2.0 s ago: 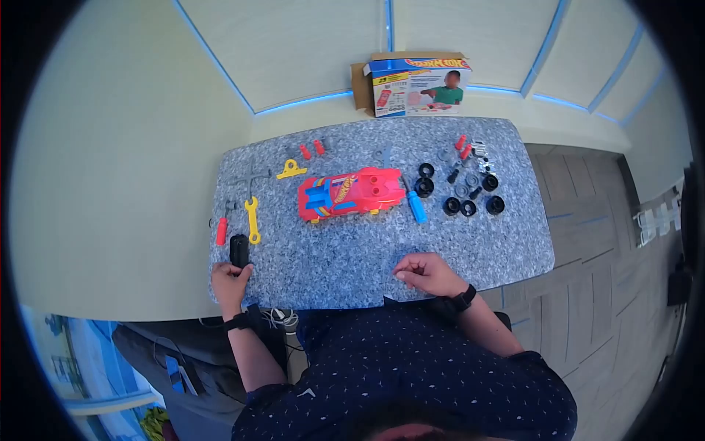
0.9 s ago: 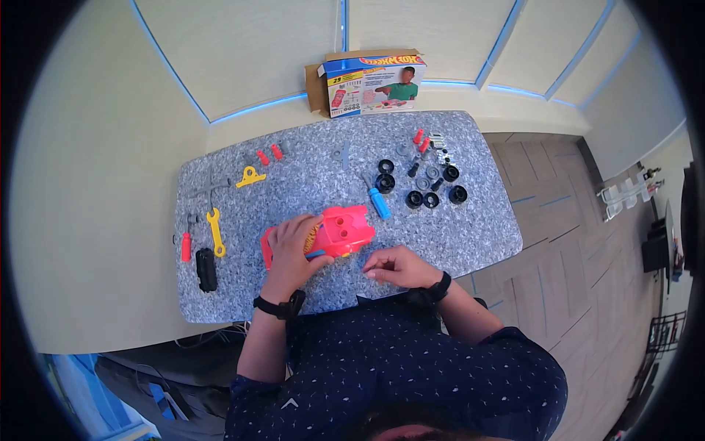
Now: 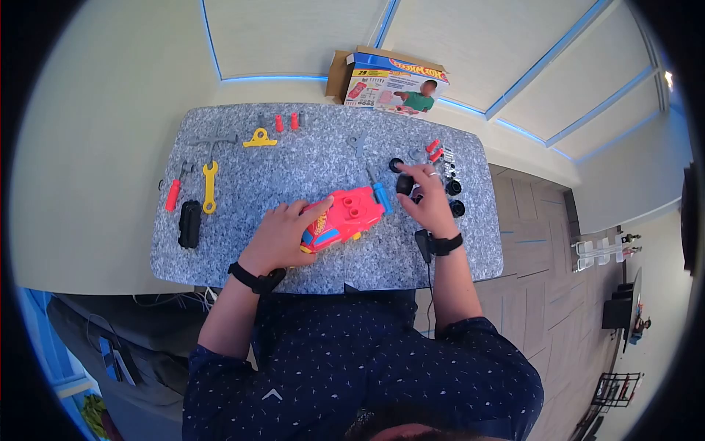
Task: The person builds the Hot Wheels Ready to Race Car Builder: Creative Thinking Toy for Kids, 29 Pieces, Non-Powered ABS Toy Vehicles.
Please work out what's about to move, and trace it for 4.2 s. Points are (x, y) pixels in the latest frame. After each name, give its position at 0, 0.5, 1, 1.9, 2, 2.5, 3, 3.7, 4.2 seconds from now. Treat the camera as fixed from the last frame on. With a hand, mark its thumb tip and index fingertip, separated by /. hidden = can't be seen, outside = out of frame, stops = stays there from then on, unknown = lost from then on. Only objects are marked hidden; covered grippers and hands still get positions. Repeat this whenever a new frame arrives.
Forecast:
black wheel: (405, 184) (359, 213) stops
black ring hubcap: (432, 207) (432, 207) (432, 207) (432, 207) (432, 207) (431, 207) (430, 205) (370, 221) (364, 216)
left hand: (312, 256)/(329, 200) (328, 261)/(311, 203) (326, 258)/(320, 208) stops
right hand: (403, 199)/(402, 171) (365, 232)/(369, 217) (373, 232)/(368, 202) (434, 202)/(429, 185) (436, 206)/(430, 188) (431, 221)/(436, 208) (434, 214)/(436, 208) (379, 222)/(379, 210) (369, 217)/(372, 207)

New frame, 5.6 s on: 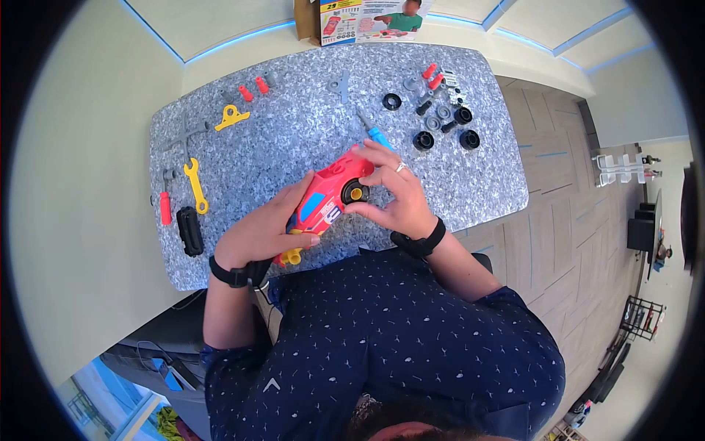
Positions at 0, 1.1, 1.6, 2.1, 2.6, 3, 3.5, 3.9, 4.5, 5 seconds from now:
red toy car body: (324, 203) (309, 183) (309, 185) (312, 180) (311, 183) (311, 189) stops
blue-handled screwdriver: (378, 137) (378, 137) (378, 137) (378, 137) (378, 137) (378, 137) (378, 137) (378, 137) (380, 142) (396, 150)
black wheel: (355, 193) (338, 185) (339, 186) (339, 180) (338, 186) (339, 192) (340, 191) (340, 192) (339, 183) (336, 183)
black ring hubcap: (356, 194) (339, 187) (341, 188) (340, 181) (339, 187) (339, 193) (340, 192) (340, 193) (340, 183) (336, 183)
black screw: (424, 108) (424, 108) (424, 108) (424, 108) (424, 108) (425, 107) (369, 184) (341, 194) (340, 183) (338, 183)
left hand: (317, 243)/(308, 172) (288, 198)/(306, 152) (336, 202)/(332, 156) (339, 197)/(331, 154) (342, 201)/(329, 157) (350, 211)/(329, 162) (347, 203)/(330, 164) (349, 206)/(328, 166) (346, 199)/(331, 161) (356, 202)/(335, 161)
right hand: (348, 210)/(367, 181) (332, 210)/(343, 175) (335, 205)/(341, 177) (335, 198)/(340, 170) (428, 144)/(434, 125) (408, 131)/(421, 106) (361, 196)/(358, 175) (353, 195)/(352, 177) (380, 166)/(380, 149) (400, 149)/(404, 131)

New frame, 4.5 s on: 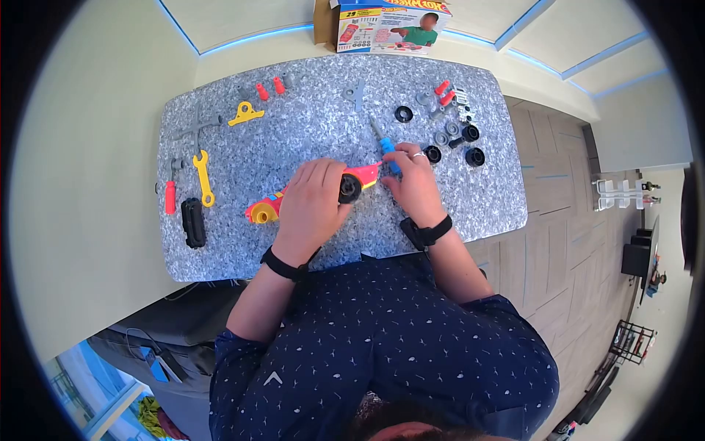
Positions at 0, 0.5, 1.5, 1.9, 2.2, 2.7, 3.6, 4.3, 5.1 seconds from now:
blue-handled screwdriver: (389, 152) (408, 161) (365, 193) (358, 184) (353, 183) (358, 175) (357, 172) (355, 173) (447, 157)
left hand: (353, 205)/(342, 166) (364, 208)/(348, 167) (366, 206)/(349, 167) (365, 207)/(346, 166) (357, 192)/(344, 163) (349, 191)/(347, 153) (348, 187)/(344, 139) (347, 188)/(349, 166) (354, 204)/(352, 158)
right hand: (387, 176)/(389, 159) (414, 160)/(419, 143) (361, 204)/(347, 174) (356, 195)/(341, 162) (351, 196)/(335, 168) (356, 188)/(342, 161) (353, 186)/(341, 158) (350, 184)/(337, 160) (430, 158)/(441, 139)

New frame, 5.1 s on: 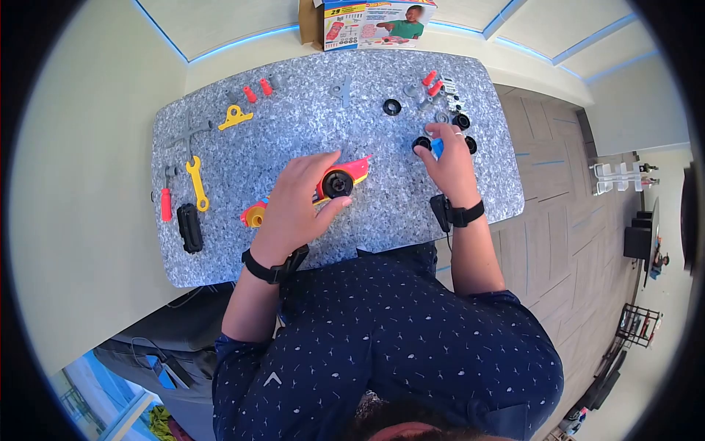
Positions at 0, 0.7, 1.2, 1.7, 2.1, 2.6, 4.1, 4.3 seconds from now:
red toy car body: (311, 191) (304, 191) (304, 191) (304, 191) (303, 193) (307, 195) (309, 206) (311, 199)
blue-handled screwdriver: (437, 147) (433, 150) (355, 214) (453, 152) (427, 143) (431, 147) (330, 221) (412, 139)
black wheel: (422, 146) (411, 141) (280, 226) (257, 220) (256, 221) (267, 226) (283, 238) (276, 234)
gray ring hubcap: (428, 130) (428, 130) (428, 130) (428, 130) hidden hidden (290, 236) (281, 233)
left hand: (345, 199)/(339, 153) (279, 231)/(252, 192) (286, 241)/(277, 209) (264, 232)/(259, 206) (277, 233)/(258, 199) (289, 231)/(270, 204) (305, 247)/(283, 214) (299, 244)/(279, 211)
right hand: (420, 149)/(430, 129) (408, 158)/(410, 131) (326, 233)/(319, 210) (432, 148)/(440, 133) (418, 148)/(423, 126) (423, 147)/(424, 136) (305, 236)/(292, 207) (385, 142)/(386, 118)

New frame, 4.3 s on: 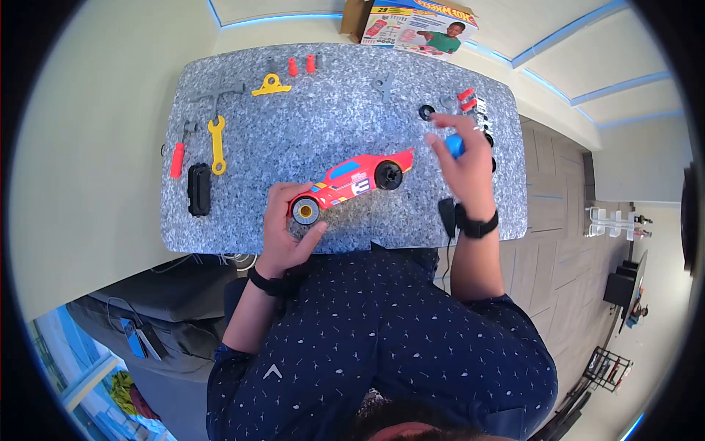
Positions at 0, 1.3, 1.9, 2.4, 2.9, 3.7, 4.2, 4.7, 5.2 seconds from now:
red toy car body: (352, 181) (348, 179) (339, 178) (337, 179) (338, 181) (337, 179) (338, 177) (340, 178) (345, 180)
blue-handled screwdriver: (454, 146) (350, 217) (332, 230) (336, 231) (347, 231) hidden hidden (347, 229) (355, 230)
left hand: (323, 225)/(310, 188) (328, 226)/(311, 191) (342, 233)/(310, 191) (323, 223)/(306, 191) (321, 223)/(306, 191) (323, 224)/(304, 192) (328, 228)/(304, 194) (330, 223)/(307, 193) (333, 222)/(312, 192)
right hand: (429, 142)/(434, 121) (325, 227)/(313, 209) (389, 236)/(350, 239) (328, 261)/(328, 227) (336, 247)/(338, 218) (331, 256)/(328, 216) (339, 259)/(318, 213) (351, 242)/(359, 218) (368, 234)/(371, 223)

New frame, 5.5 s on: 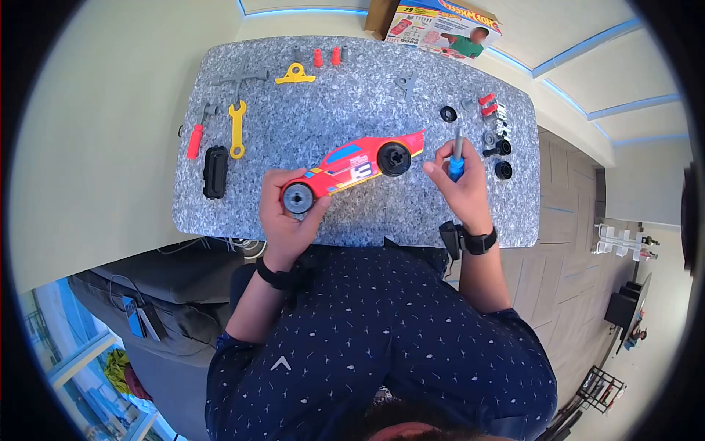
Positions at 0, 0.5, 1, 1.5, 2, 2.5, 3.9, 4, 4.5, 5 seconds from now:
red toy car body: (352, 168) (401, 158) (401, 178) (390, 167) (386, 165) (388, 164) (381, 167) (381, 167) (383, 175) (385, 175)
blue-handled screwdriver: (456, 166) (445, 186) (420, 204) (492, 171) (523, 174) (417, 199) (467, 119) (478, 126) (409, 195) (399, 208)
black wheel: (393, 159) (413, 129) hidden hidden hidden hidden hidden hidden hidden hidden
black wheel: (297, 197) (331, 189) hidden hidden hidden hidden hidden hidden hidden hidden
black wheel: (503, 170) (503, 170) (503, 170) (503, 170) (512, 162) (381, 188) (357, 191) (358, 191) (366, 205) (366, 207)
black ring hubcap: (394, 159) (407, 123) hidden hidden hidden hidden hidden hidden hidden hidden
black ring hubcap: (447, 114) (447, 114) (447, 114) (447, 114) (447, 114) (447, 114) (457, 118) (459, 121) (373, 204) (371, 208)
gray ring hubcap: (297, 198) (324, 186) hidden hidden hidden hidden hidden hidden hidden hidden
black screw: (397, 158) (404, 120) hidden hidden hidden hidden hidden hidden hidden hidden
black screw: (296, 198) (321, 186) hidden hidden hidden hidden hidden hidden hidden hidden
left hand: (324, 198)/(302, 174) (325, 204)/(336, 164) (376, 208)/(375, 157) (365, 203)/(357, 167) (364, 201)/(350, 167) (367, 207)/(356, 172) (364, 213)/(350, 161) (362, 213)/(351, 161) (371, 224)/(361, 173) (370, 221)/(362, 174)
right hand: (424, 170)/(440, 149) (424, 170)/(431, 147) (411, 199)/(399, 170) (461, 162)/(483, 139) (495, 170)/(507, 153) (377, 215)/(390, 186) (458, 118)/(461, 109) (460, 121)/(463, 113) (380, 207)/(377, 190) (373, 211)/(373, 190)

